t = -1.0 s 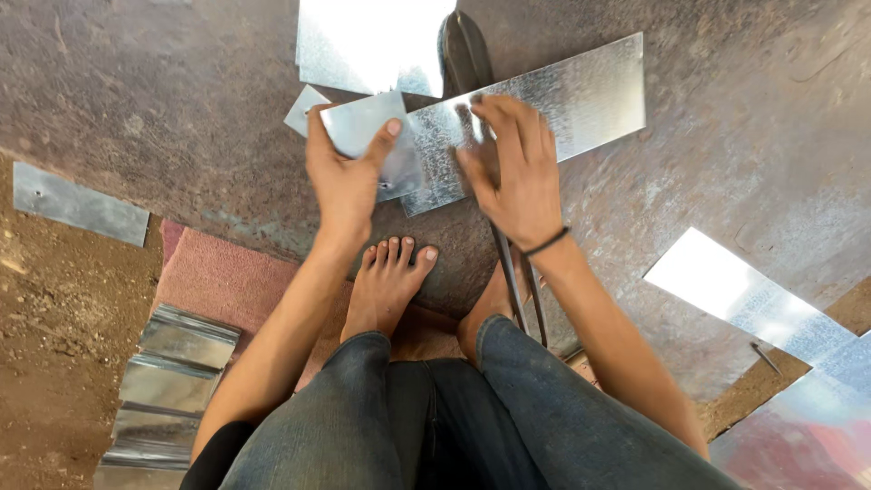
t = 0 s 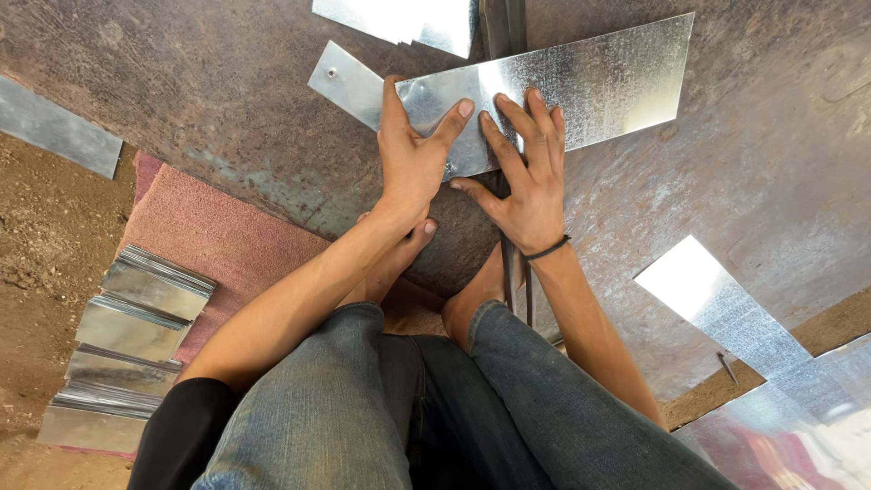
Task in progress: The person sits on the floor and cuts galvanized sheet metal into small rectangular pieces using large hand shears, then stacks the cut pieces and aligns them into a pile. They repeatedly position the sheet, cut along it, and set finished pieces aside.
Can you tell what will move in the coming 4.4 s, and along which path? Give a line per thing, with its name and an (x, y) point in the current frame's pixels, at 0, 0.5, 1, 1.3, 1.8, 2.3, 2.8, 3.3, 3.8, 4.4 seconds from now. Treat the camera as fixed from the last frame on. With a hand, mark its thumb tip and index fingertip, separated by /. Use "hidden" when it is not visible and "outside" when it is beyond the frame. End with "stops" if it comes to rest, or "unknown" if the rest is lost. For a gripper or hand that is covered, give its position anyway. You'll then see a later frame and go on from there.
large hand shears: (509, 204) (519, 140) (540, 155) (541, 158) (540, 157) (542, 154) (542, 160) (522, 147) (533, 153) (533, 153)
square metal template with hole: (444, 125) (469, 96) (492, 70) (503, 57) (502, 62) (495, 58) (490, 83) outside outside (506, 85)
wide galvanized metal strip: (551, 98) (566, 78) (580, 60) (587, 50) (578, 58) (552, 58) (606, 77) (629, 52) (623, 27) (664, 82)
right hand: (454, 186)/(486, 121) (503, 211)/(537, 175) (542, 220)/(540, 204) (537, 220)/(534, 205) (521, 207)/(522, 201) (521, 187)/(523, 203) (521, 186)/(516, 200) (514, 202)/(545, 181) (671, 59)/(758, 30) (821, 127)/(789, 110)

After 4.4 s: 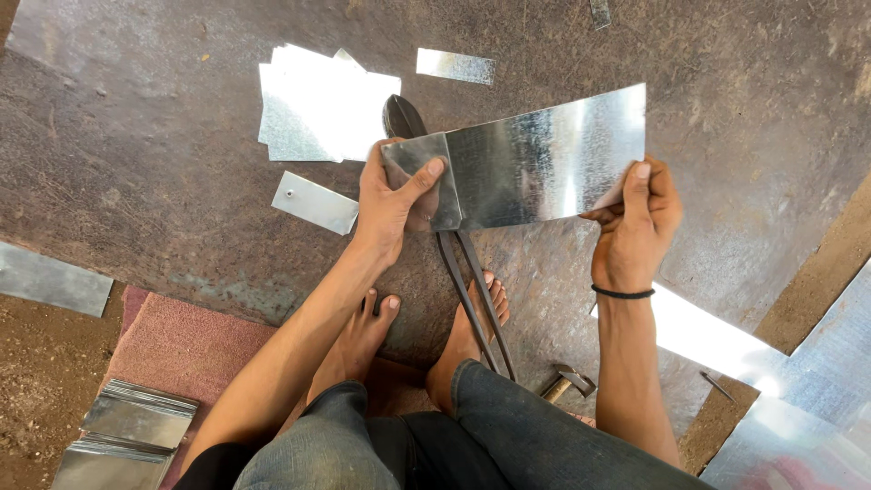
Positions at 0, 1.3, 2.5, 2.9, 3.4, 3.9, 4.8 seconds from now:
large hand shears: (449, 234) (454, 223) (456, 212) (457, 217) (436, 214) stops
square metal template with hole: (422, 184) hidden (395, 132) (402, 163) (273, 105) (356, 151) (417, 176)
wide galvanized metal strip: (531, 161) hidden (455, 119) (471, 148) (478, 129) (480, 125) (474, 163)
right hand: (646, 168)/(624, 161) (480, 305)/(480, 283) (458, 263)/(464, 272) (459, 258)/(465, 272) (485, 177)/(535, 151) (484, 163)/(549, 125) (528, 179)/(507, 180)

